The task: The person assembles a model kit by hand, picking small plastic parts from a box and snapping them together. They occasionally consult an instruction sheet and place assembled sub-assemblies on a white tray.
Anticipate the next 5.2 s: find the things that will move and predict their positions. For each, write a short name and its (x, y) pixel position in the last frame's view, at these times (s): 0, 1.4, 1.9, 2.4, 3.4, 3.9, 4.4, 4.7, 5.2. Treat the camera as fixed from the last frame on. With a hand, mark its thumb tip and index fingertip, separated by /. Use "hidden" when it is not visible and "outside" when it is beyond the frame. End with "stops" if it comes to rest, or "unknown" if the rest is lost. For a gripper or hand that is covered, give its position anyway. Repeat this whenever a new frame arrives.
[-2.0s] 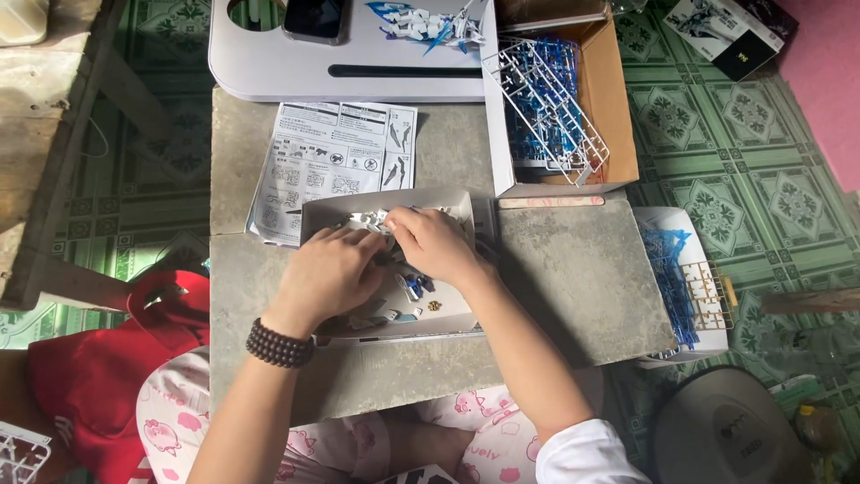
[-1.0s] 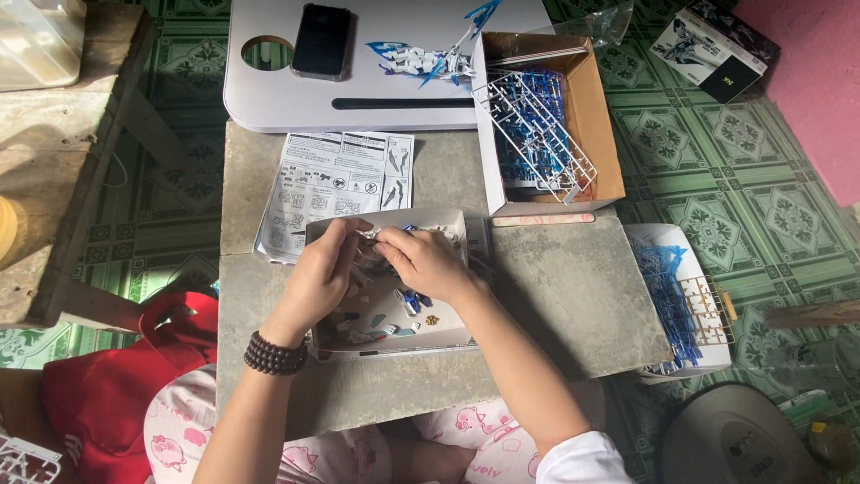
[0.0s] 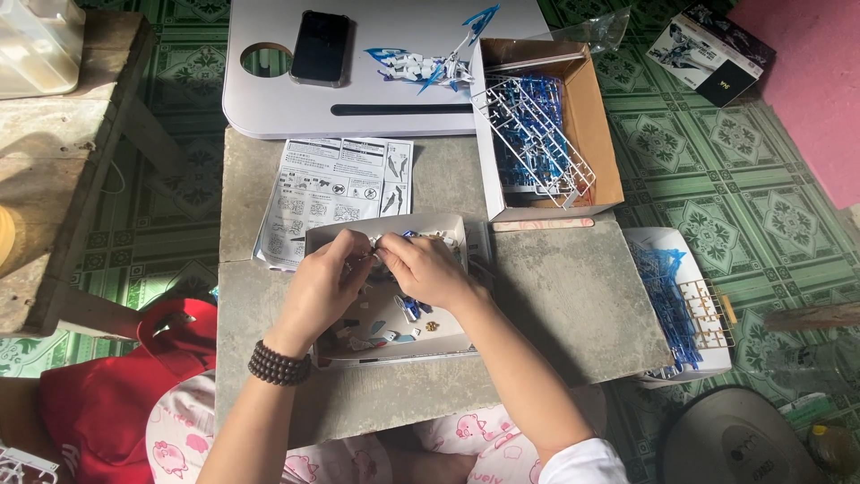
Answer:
left hand: (368, 263)/(367, 247) (354, 245)/(343, 233) (355, 254)/(356, 243) (372, 278)/(382, 266) (366, 271)/(374, 260) (365, 271)/(369, 262) (365, 270)/(368, 260) (365, 266)/(370, 254) (373, 262)/(366, 255)
right hand: (382, 250)/(376, 254) (379, 293)/(381, 295) (385, 286)/(383, 280) (412, 225)/(410, 223) (400, 258)/(401, 242) (392, 277)/(402, 260) (393, 264)/(394, 261) (390, 252)/(388, 247) (387, 252)/(374, 251)

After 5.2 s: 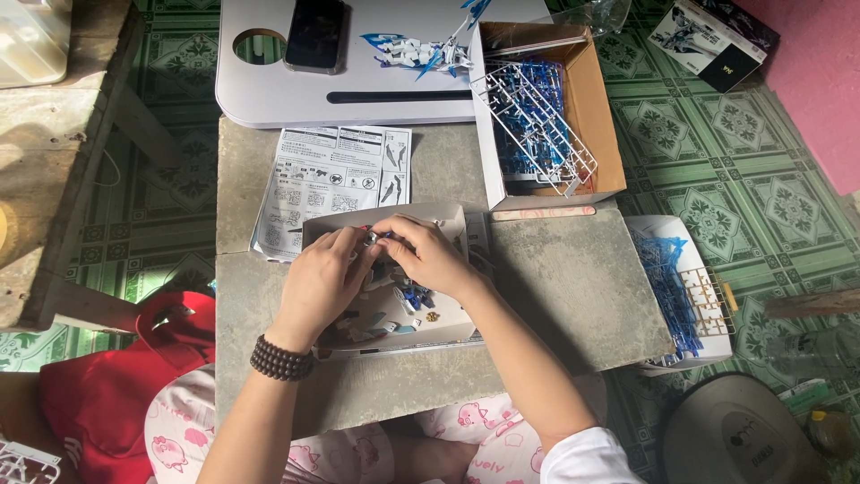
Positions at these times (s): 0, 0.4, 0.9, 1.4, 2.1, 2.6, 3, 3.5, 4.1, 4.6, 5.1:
left hand: (370, 247)/(362, 241) (360, 233)/(356, 251) (367, 245)/(359, 254) (365, 251)/(360, 253) (362, 250)/(361, 250) (371, 259)/(363, 222) (374, 252)/(361, 219) (372, 246)/(355, 230) (369, 245)/(357, 238) (368, 246)/(360, 247) (374, 257)/(374, 248)
right hand: (384, 238)/(371, 237) (376, 253)/(364, 225) (373, 262)/(363, 233) (372, 265)/(363, 238) (373, 257)/(356, 229) (377, 245)/(367, 215) (378, 245)/(365, 215) (379, 239)/(363, 220) (378, 244)/(365, 227) (374, 249)/(361, 232) (383, 240)/(365, 239)

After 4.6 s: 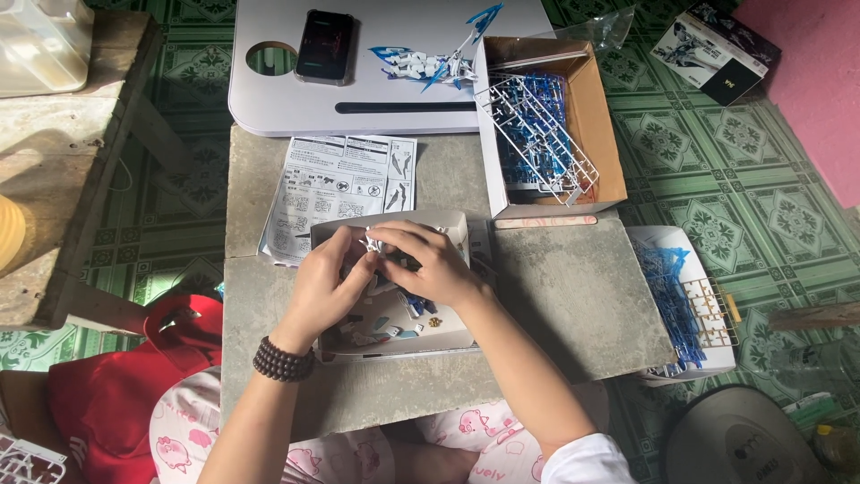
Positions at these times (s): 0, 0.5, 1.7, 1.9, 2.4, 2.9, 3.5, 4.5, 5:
small white model sub-assembly: (374, 243) (379, 251) (377, 261) (376, 261) (376, 263) (377, 262) (374, 261) (377, 240) (378, 250)
left hand: (375, 252)/(367, 252) (380, 263)/(380, 253) (380, 266)/(380, 263) (378, 265)/(379, 263) (378, 267)/(380, 263) (367, 270)/(378, 263) (374, 266)/(378, 266) (387, 261)/(369, 235) (391, 265)/(378, 237)
right hand: (380, 255)/(368, 237) (389, 246)/(372, 244) (386, 253)/(371, 255) (387, 253)/(371, 256) (388, 252)/(368, 257) (382, 253)/(372, 254) (383, 254)/(369, 253) (388, 237)/(385, 254) (383, 248)/(394, 274)

